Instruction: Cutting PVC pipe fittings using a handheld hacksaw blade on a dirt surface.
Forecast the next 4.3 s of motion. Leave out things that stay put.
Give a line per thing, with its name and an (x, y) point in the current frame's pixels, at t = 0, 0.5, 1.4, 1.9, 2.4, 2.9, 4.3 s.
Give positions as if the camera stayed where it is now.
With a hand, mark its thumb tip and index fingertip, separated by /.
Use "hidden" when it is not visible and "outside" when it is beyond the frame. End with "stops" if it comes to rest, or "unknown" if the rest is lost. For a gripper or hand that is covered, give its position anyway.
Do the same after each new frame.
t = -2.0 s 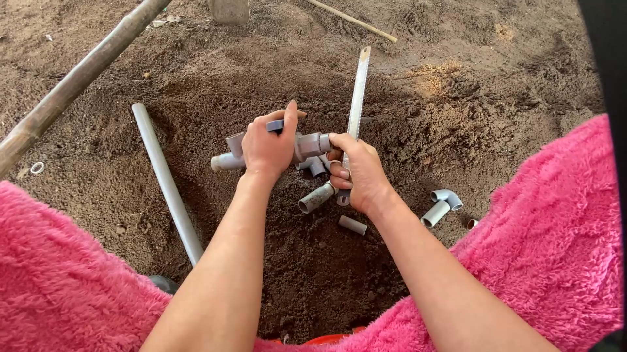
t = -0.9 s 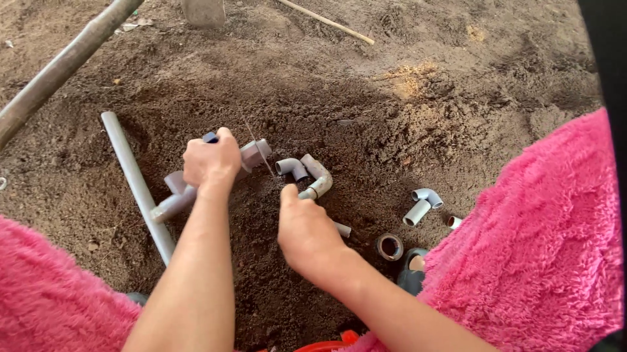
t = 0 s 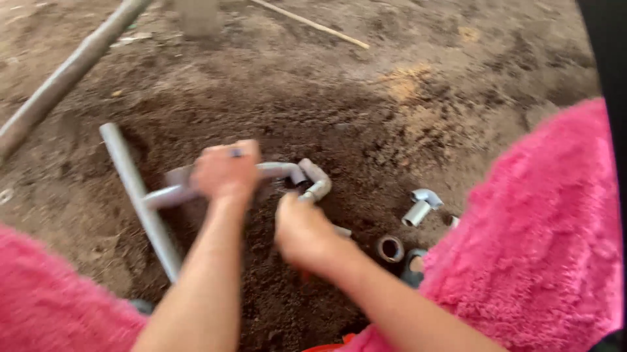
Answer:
gray PVC valve assembly with blue handle: (216, 181) (204, 180) (222, 192) (214, 195) (210, 192) (207, 185) (232, 189)
hacksaw blade: (262, 183) (267, 182) (278, 169) (274, 165) (269, 162) (264, 158) (284, 173)
left hand: (242, 147)/(229, 164) (224, 141)/(215, 158) (247, 155)/(237, 171) (236, 156)/(226, 172) (233, 154)/(226, 170) (216, 148)/(224, 160) (256, 153)/(244, 171)
right hand: (288, 237)/(298, 209) (288, 235)/(289, 203) (288, 221)/(296, 197) (294, 226)/(294, 204) (278, 228)/(282, 194) (280, 188)/(286, 195) (295, 214)/(303, 203)

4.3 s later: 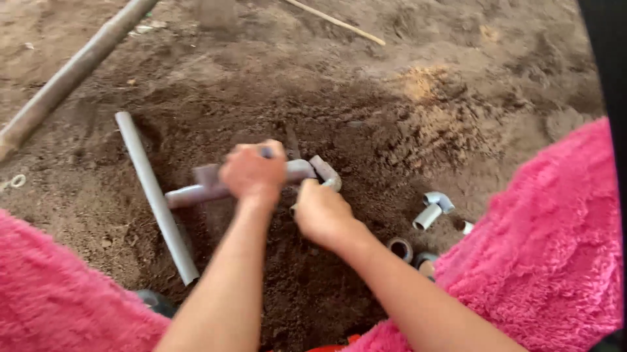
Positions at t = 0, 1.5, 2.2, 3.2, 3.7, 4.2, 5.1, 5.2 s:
gray PVC valve assembly with blue handle: (243, 181) (211, 193) (235, 187) (244, 144) (249, 149) (256, 150) (267, 152) (288, 160)
hacksaw blade: (297, 166) hidden (292, 163) (316, 152) (315, 160) (331, 149) (329, 149) (342, 148)
left hand: (269, 145)/(256, 163) (230, 152)/(229, 170) (256, 152)/(256, 165) (234, 111)/(265, 108) (258, 111)/(276, 111) (269, 120)/(291, 116) (303, 119)/(299, 133) (311, 141)/(302, 151)
right hand: (306, 209)/(314, 198) (302, 224)/(302, 214) (302, 211)/(309, 195) (313, 156)/(301, 174) (311, 145)/(299, 167) (308, 132)/(320, 154) (309, 142)/(314, 160) (320, 140)/(327, 157)

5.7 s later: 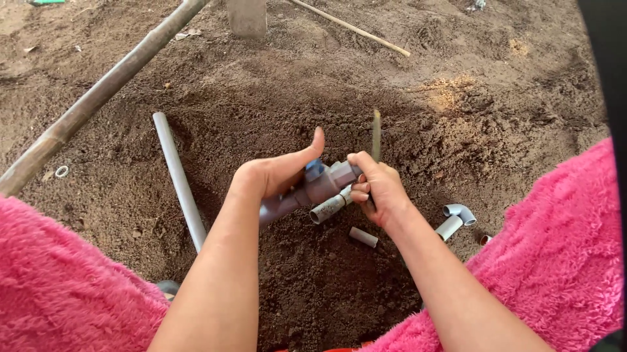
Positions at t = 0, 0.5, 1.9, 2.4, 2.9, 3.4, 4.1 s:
gray PVC valve assembly with blue handle: (312, 189) (270, 176) (253, 180) (273, 183) (274, 189) (276, 193) (278, 195)
hacksaw blade: (375, 161) (366, 149) (312, 169) (326, 174) (326, 177) (323, 171) (301, 159)
left hand: (318, 133)/(307, 188) (300, 152)/(295, 162) (278, 151)/(274, 166) (299, 163)/(301, 168) (301, 172)/(304, 180) (298, 166)/(300, 177) (273, 170)/(288, 185)
right hand: (349, 155)/(364, 167) (354, 159)/(348, 167) (324, 211)/(325, 197) (333, 202)/(336, 196) (336, 209)/(339, 196) (335, 199)/(339, 198) (347, 207)/(343, 194)

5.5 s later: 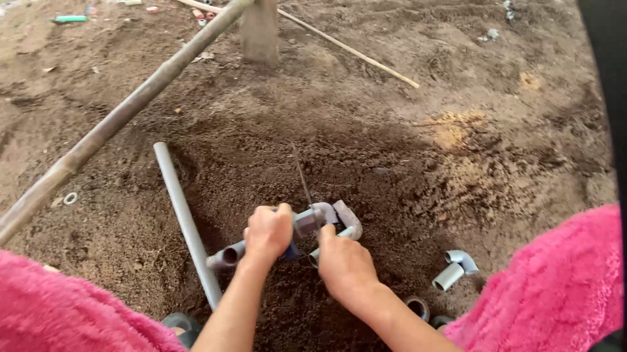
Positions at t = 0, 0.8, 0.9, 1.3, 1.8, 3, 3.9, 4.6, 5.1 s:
gray PVC valve assembly with blue handle: (268, 238) (250, 229) (243, 231) (256, 233) (276, 231) (301, 226) (251, 233) (259, 241) (223, 225)
hacksaw blade: (311, 205) (302, 212) (297, 216) (305, 212) (299, 199) (325, 205) (305, 208) (300, 206) (291, 220)
left hand: (282, 208)/(290, 229) (271, 199)/(274, 211) (263, 196)/(267, 208) (272, 202)/(278, 215) (272, 206)/(283, 222) (329, 246)/(307, 215) (272, 189)/(267, 224) (272, 193)/(277, 233) (242, 177)/(234, 213)
right hand: (327, 244)/(331, 243) (321, 257)/(322, 258) (323, 262)/(323, 255) (322, 250)/(325, 249) (325, 238)/(333, 242) (343, 235)/(346, 213) (313, 249)/(318, 245) (321, 246)/(320, 242) (313, 273)/(309, 263)

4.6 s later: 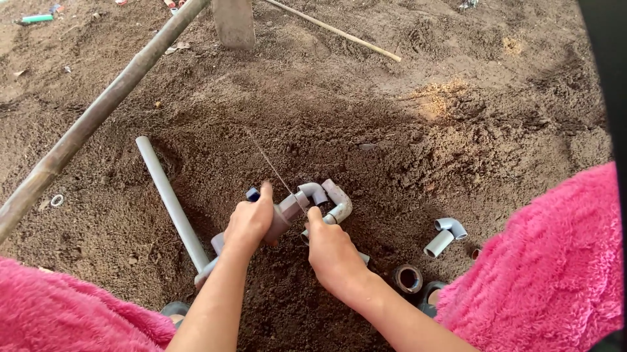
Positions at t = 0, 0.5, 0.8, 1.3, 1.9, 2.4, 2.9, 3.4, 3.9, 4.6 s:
gray PVC valve assembly with blue handle: (255, 233) (218, 219) (215, 225) (215, 226) (218, 225) (212, 233) (211, 230) (219, 229) (252, 233) (262, 212)
hacksaw blade: (292, 196) (283, 209) (280, 214) (282, 220) (282, 216) (276, 220) (281, 226) (288, 211) (294, 196) (330, 198)
left hand: (264, 184)/(272, 224) (234, 171)/(229, 207) (231, 178)/(229, 214) (231, 178)/(230, 214) (228, 178)/(234, 214) (225, 189)/(227, 219) (224, 185)/(225, 218) (241, 185)/(231, 216) (267, 189)/(260, 218) (274, 180)/(278, 207)
right hand: (314, 233)/(313, 230) (307, 260)/(303, 251) (307, 278)/(305, 248) (302, 272)/(299, 268) (318, 277)/(308, 252) (305, 285)/(300, 279) (305, 277)/(300, 271) (306, 270)/(305, 265) (315, 242)/(311, 237) (330, 178)/(320, 214)

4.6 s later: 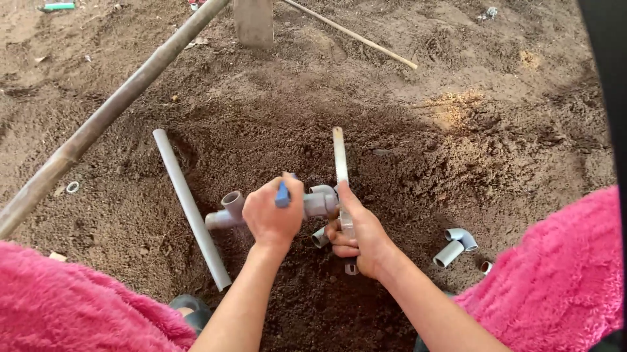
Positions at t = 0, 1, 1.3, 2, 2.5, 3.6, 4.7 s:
gray PVC valve assembly with blue handle: (274, 208) (272, 220) (257, 216) (261, 216) (261, 226) (242, 218) (249, 225)
hacksaw blade: (344, 198) (348, 192) (325, 183) (317, 196) (312, 197) hidden hidden
left hand: (288, 177)/(290, 205) (287, 181)/(293, 207) (271, 176)/(277, 211) (283, 179)/(282, 212) (277, 184)/(278, 218) (265, 181)/(253, 205) (287, 184)/(259, 214)
right hand: (345, 179)/(332, 214) (337, 183)/(328, 203) (334, 224)/(332, 208) (331, 238)/(333, 221) (324, 237)/(330, 227) (328, 248)/(324, 221) (327, 249)/(326, 219)

